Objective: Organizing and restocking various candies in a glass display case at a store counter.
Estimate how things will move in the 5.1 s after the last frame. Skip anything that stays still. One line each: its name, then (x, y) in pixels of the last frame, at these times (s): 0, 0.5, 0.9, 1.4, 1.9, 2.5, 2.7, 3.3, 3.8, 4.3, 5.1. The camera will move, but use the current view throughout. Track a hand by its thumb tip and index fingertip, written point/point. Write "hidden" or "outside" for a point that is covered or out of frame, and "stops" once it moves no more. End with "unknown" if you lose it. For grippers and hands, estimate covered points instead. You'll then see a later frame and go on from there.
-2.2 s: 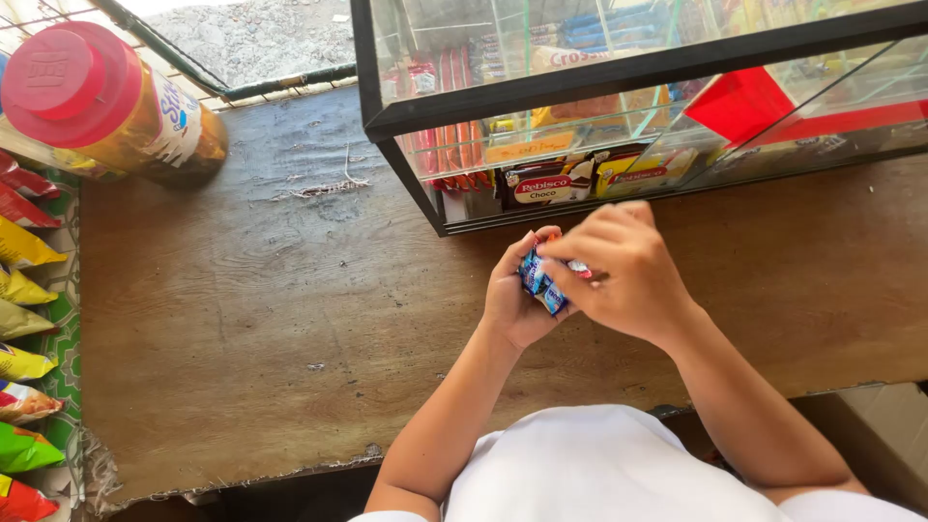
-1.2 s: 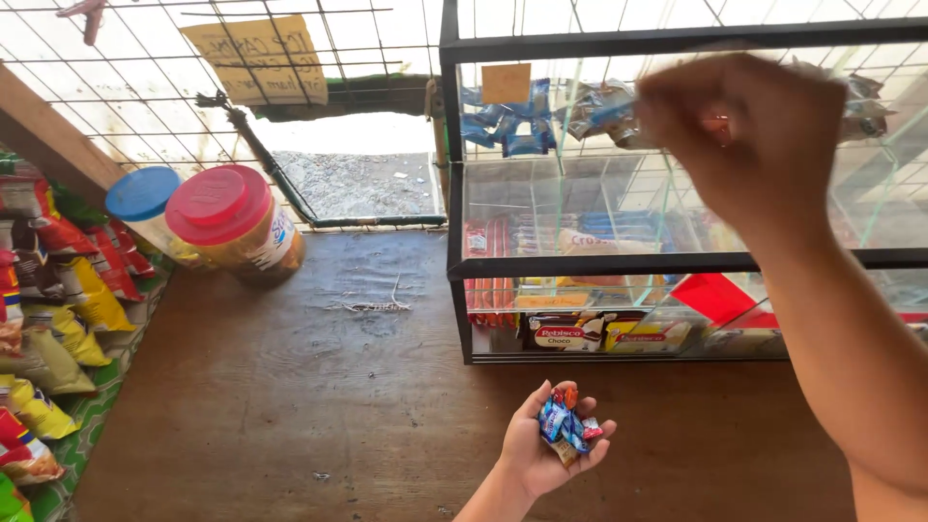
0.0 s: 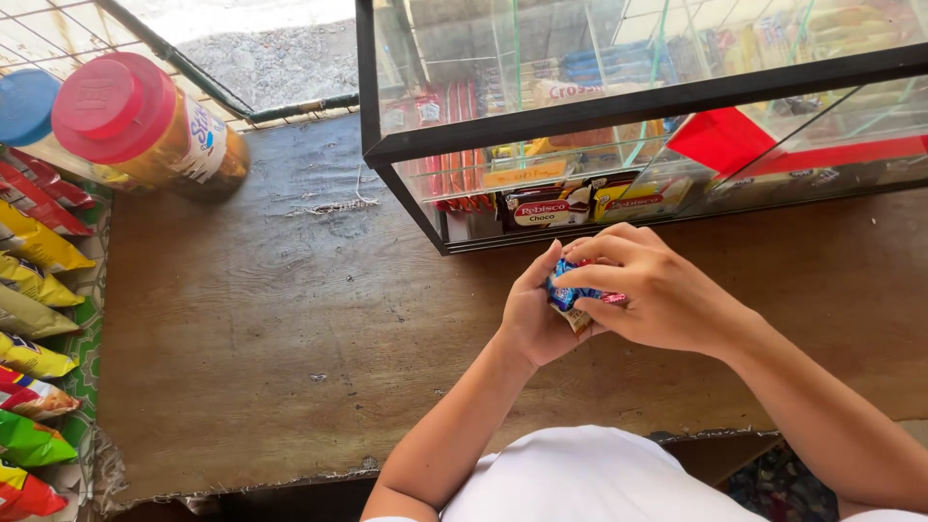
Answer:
handful of assorted wrapped candies: (573, 293) (569, 294) (561, 308) (551, 304) (570, 298) (597, 329) (593, 321) (574, 313) (565, 304) (576, 305) (581, 310)
blue wrapped candy: hidden hidden hidden hidden hidden (594, 279) (604, 254) hidden hidden hidden hidden
blue wrapped candy: hidden hidden hidden hidden hidden hidden (573, 315) (554, 310) (546, 299) (560, 293) (554, 283)
red and white wrapped candy: (615, 299) (600, 303) (586, 308) (576, 303) (594, 296) (623, 336) (618, 324) (600, 314) (591, 304) (607, 312) (608, 310)
orange wrapped candy: (567, 268) (575, 263) (564, 280) (554, 278) (578, 273) (604, 296) (611, 301) (587, 288) (578, 278) (597, 271) (585, 269)
tan XO candy: (577, 319) (567, 320) (558, 333) (550, 330) (561, 326) (585, 351) (580, 345) (568, 342) (560, 333) (568, 331) (568, 321)
left hand: (550, 242)/(585, 250) (546, 249)/(580, 249) (538, 267)/(562, 272) (516, 262)/(553, 269) (536, 251)/(580, 260) (571, 270)/(626, 284) (564, 264)/(615, 281) (553, 268)/(587, 274) (536, 258)/(577, 262) (536, 245)/(598, 258) (545, 249)/(594, 256)
right hand: (580, 304)/(565, 286) (597, 288)/(586, 270) outside outside (611, 259)/(603, 229) (594, 297)/(578, 266) (601, 269)/(589, 241) outside outside (580, 286)/(571, 268) (578, 290)/(578, 273)

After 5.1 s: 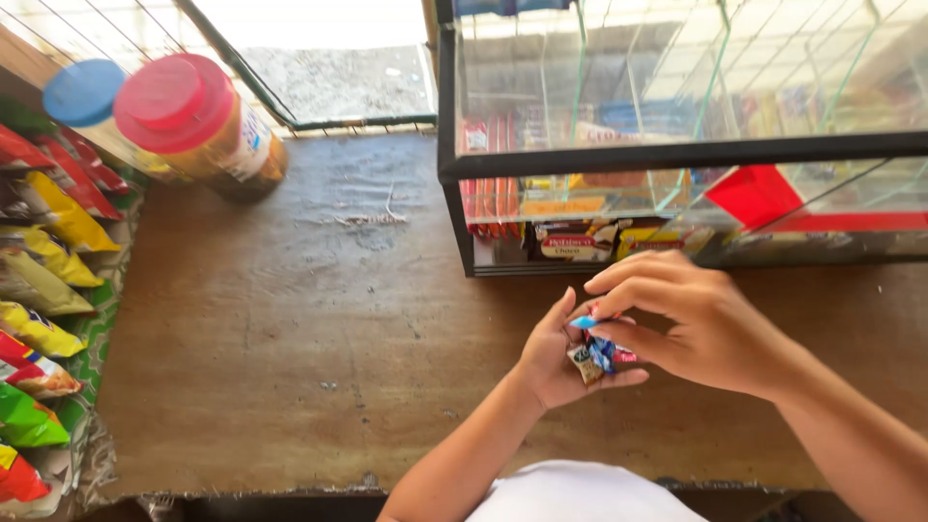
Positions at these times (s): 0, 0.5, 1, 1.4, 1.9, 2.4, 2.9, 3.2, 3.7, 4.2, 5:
handful of assorted wrapped candies: (597, 352) (589, 336) (587, 328) (595, 331) (599, 334) (591, 346) (591, 348) (591, 337) (604, 315) (608, 315) (587, 325)
blue wrapped candy: hidden hidden hidden (599, 333) (605, 338) (699, 184) outside hidden hidden hidden hidden
blue wrapped candy: hidden hidden hidden hidden hidden hidden hidden (588, 350) (599, 326) (611, 321) hidden
red and white wrapped candy: (625, 355) (612, 342) (611, 332) (620, 336) (622, 330) (615, 346) (614, 348) (615, 336) (633, 311) (624, 316) (611, 323)
red and white wrapped candy: hidden (581, 314) (578, 305) (587, 307) (591, 316) (578, 327) (580, 328) (583, 317) (589, 296) (602, 295) hidden
orange wrapped candy: (606, 313) (599, 311) (597, 302) (608, 304) (613, 310) (600, 316) (600, 319) (599, 307) (617, 284) (633, 290) (597, 297)
tan XO candy: (584, 362) (577, 359) (574, 351) (578, 352) (587, 356) (579, 366) (579, 367) (577, 358) (588, 335) (598, 340) (574, 344)
left hand: (567, 289)/(615, 301) (561, 292)/(601, 296) (559, 281)/(600, 285) (568, 282)/(613, 286) (578, 288)/(616, 292) (568, 300)/(600, 301) (570, 304)/(601, 301) (568, 293)/(600, 290) (582, 270)/(619, 264) (596, 277)/(635, 272) (567, 284)/(598, 277)

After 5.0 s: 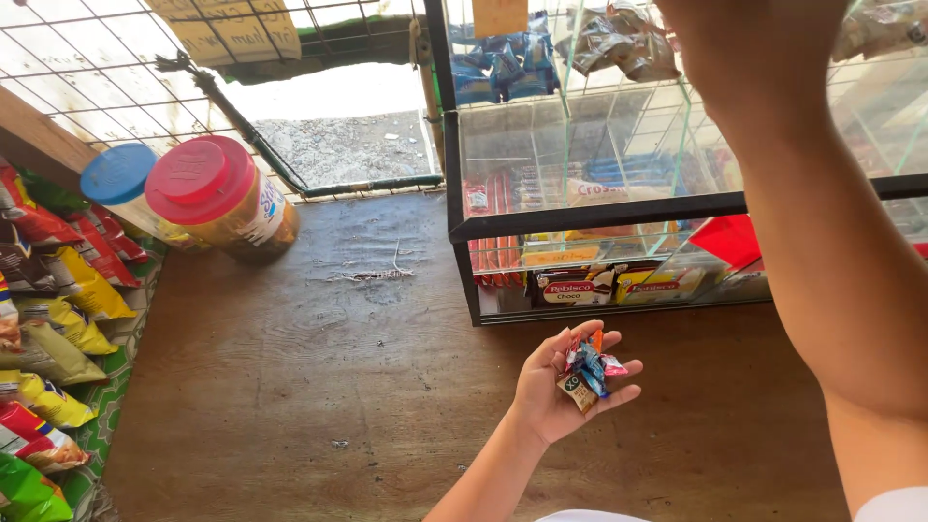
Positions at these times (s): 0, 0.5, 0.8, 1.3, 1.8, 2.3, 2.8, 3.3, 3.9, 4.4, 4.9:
handful of assorted wrapped candies: (589, 370) (584, 364) (586, 366) (599, 372) (593, 377) (584, 387) (570, 393) (556, 381) (594, 380) stops
blue wrapped candy: (593, 381) (588, 378) (591, 381) (608, 390) (614, 390) (680, 363) hidden hidden hidden hidden hidden
light blue Maxx candy: (584, 358) (582, 353) (583, 355) (590, 359) (580, 363) (579, 371) (573, 372) (562, 364) (588, 368) (606, 376) (643, 391)
red and white wrapped candy: (612, 367) (608, 361) (612, 364) (628, 369) (622, 374) (609, 386) (594, 388) (581, 374) (625, 379) stops
red and white wrapped candy: hidden hidden hidden (583, 354) (577, 358) (564, 361) (551, 365) (538, 368) (577, 369) stops
orange wrapped candy: (596, 341) (592, 337) (597, 337) (612, 342) (604, 349) (595, 358) (580, 364) (567, 351) (612, 352) (615, 353) (609, 359)
tan XO candy: (577, 390) (573, 387) (575, 389) (587, 396) (582, 403) (574, 412) (562, 418) (548, 405) (582, 409) stops
left hand: (566, 329)/(596, 321) (562, 326)/(592, 317) (565, 324)/(597, 317) (577, 329)/(613, 319) (571, 338)/(605, 326) (563, 348)/(593, 340) (547, 353)/(576, 343) (534, 342)/(564, 328) (572, 346)/(609, 328) (574, 343)/(612, 329) (566, 345)/(605, 332)
right hand: (687, 50)/(696, 51) (659, 92)/(653, 79) (685, 339)/(684, 335) (654, 400)/(655, 391) (637, 405)/(640, 397) (725, 380)/(736, 369) (643, 27)/(654, 56) (672, 211)/(676, 214) (621, 397)/(631, 379) (620, 400)/(629, 384) (644, 410)/(654, 409)

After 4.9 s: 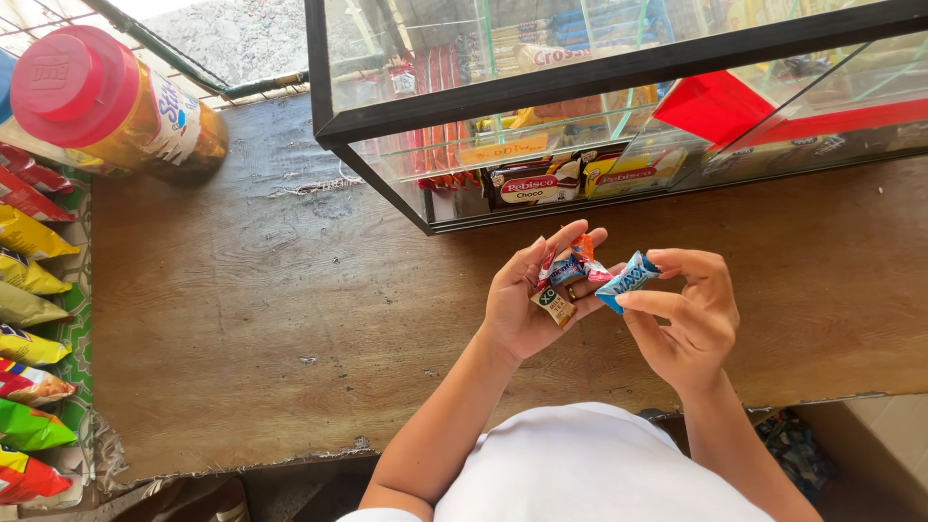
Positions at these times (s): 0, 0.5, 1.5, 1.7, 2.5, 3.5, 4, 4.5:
handful of assorted wrapped candies: (567, 276) (537, 291) (537, 282) (542, 282) (548, 305) (587, 300) (590, 294) (621, 268)
light blue Maxx candy: (628, 281) (559, 238) (554, 124) hidden hidden outside outside hidden
blue wrapped candy: (567, 270) (556, 272) (536, 275) (543, 276) (548, 299) (587, 297) (588, 295) (617, 264)
red and white wrapped candy: (597, 274) (585, 274) (561, 275) (568, 275) (572, 300) (612, 301) (611, 296) (649, 266)
red and white wrapped candy: (545, 267) (526, 276) (517, 271) (526, 272) (532, 293) (576, 288) hidden hidden
orange wrapped candy: (584, 248) (573, 250) (553, 253) (559, 254) (567, 278) (610, 281) (608, 278) (647, 241)
tan XO candy: (552, 303) (537, 310) (526, 307) (532, 306) (535, 328) (574, 322) (575, 314) (607, 294)
left hand: (538, 238)/(581, 220) (519, 246)/(562, 230) (511, 247)/(548, 231) (518, 246)/(557, 230) (527, 269)/(563, 256) (574, 265)/(608, 260) (570, 263)/(603, 260) (600, 225)/(642, 217)
right hand: (618, 297)/(627, 294) (560, 261)/(561, 250) (552, 182)/(557, 137) (572, 180)/(573, 159) (537, 102)/(541, 76) outside unknown

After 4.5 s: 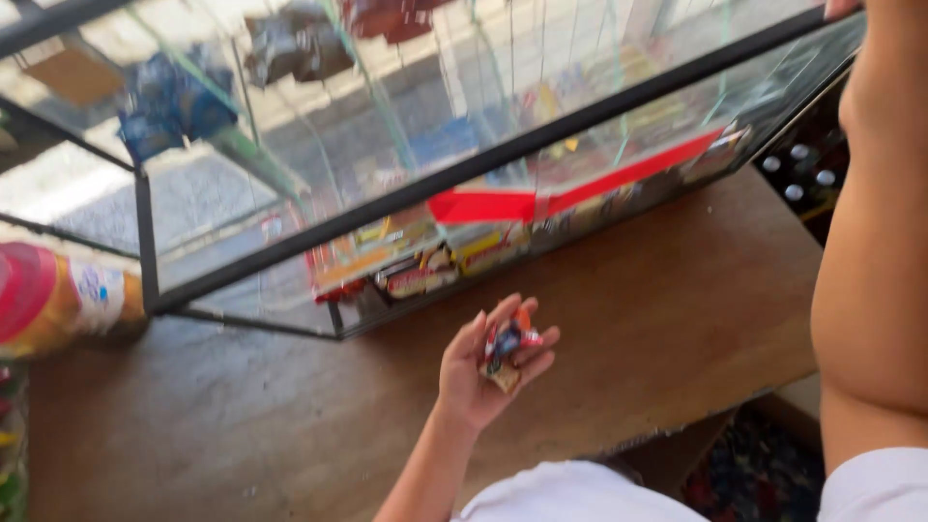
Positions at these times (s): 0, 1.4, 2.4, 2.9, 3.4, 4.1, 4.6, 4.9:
handful of assorted wrapped candies: (508, 348) (458, 360) (435, 357) (430, 342) (449, 357) (422, 386) (416, 374) (428, 363)
blue wrapped candy: (503, 345) (462, 359) hidden hidden hidden hidden hidden hidden
red and white wrapped candy: (531, 339) hidden (451, 339) (448, 321) (462, 340) (355, 272) (276, 221) (276, 221)
red and white wrapped candy: hidden (452, 350) (430, 352) (423, 339) (445, 351) (418, 376) (414, 365) (425, 354)
orange wrapped candy: (523, 318) (474, 317) (447, 323) (443, 306) (467, 319) (432, 349) (430, 339) (445, 325)
tan XO candy: (502, 376) (463, 377) (442, 378) (434, 365) (457, 379) (432, 402) (426, 390) (437, 380)
left hand: (479, 313)/(513, 297) (432, 326)/(463, 302) (407, 326)/(433, 303) (397, 311)/(431, 284) (424, 322)/(458, 296) (395, 352)/(423, 333) (391, 341)/(416, 320) (400, 329)/(435, 305)
right hand: (881, 20)/(877, 25) (467, 362)/(475, 349) (250, 146)/(264, 113) (494, 310)/(490, 305) (479, 342)/(471, 335) (288, 328)/(248, 285) (290, 322)/(274, 286) (453, 343)/(444, 331)

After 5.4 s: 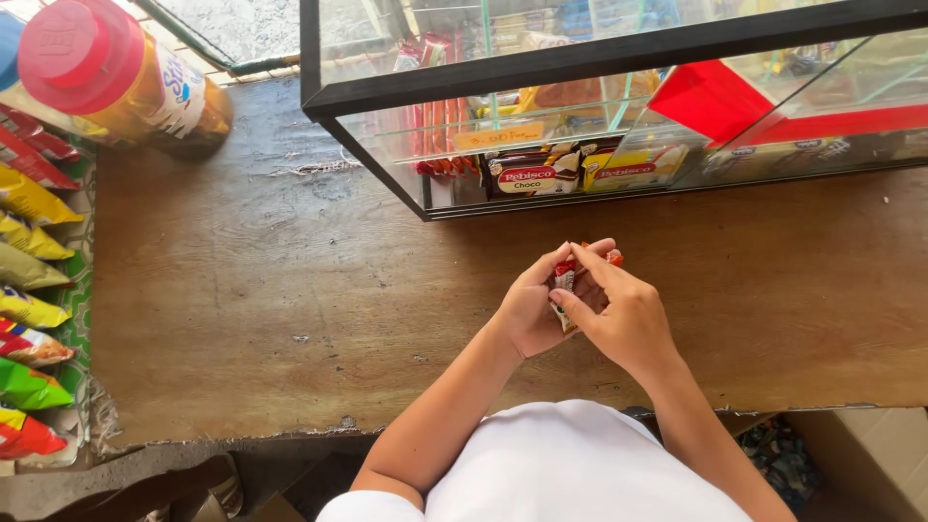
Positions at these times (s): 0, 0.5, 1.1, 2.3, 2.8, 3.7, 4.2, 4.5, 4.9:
red and white wrapped candy: (564, 274) (615, 263) (464, 77) (449, 28) stops
orange wrapped candy: (613, 258) (583, 253) (559, 264) (600, 259) (677, 210) hidden hidden hidden hidden
tan XO candy: (566, 319) (547, 305) (528, 313) (559, 311) (544, 308) (533, 307) (532, 297) (550, 294) (553, 313)
left hand: (564, 246)/(607, 242) (533, 239)/(583, 235) (512, 249)/(558, 242) (554, 244)/(602, 238) (528, 242)/(571, 230) (512, 240)/(557, 227) (503, 227)/(558, 209) (531, 233)/(589, 220) (521, 238)/(574, 224)
right hand: (561, 291)/(578, 246) (593, 267)/(602, 252) (463, 141)/(452, 99) (608, 270)/(613, 256) (723, 217)/(729, 217) unknown

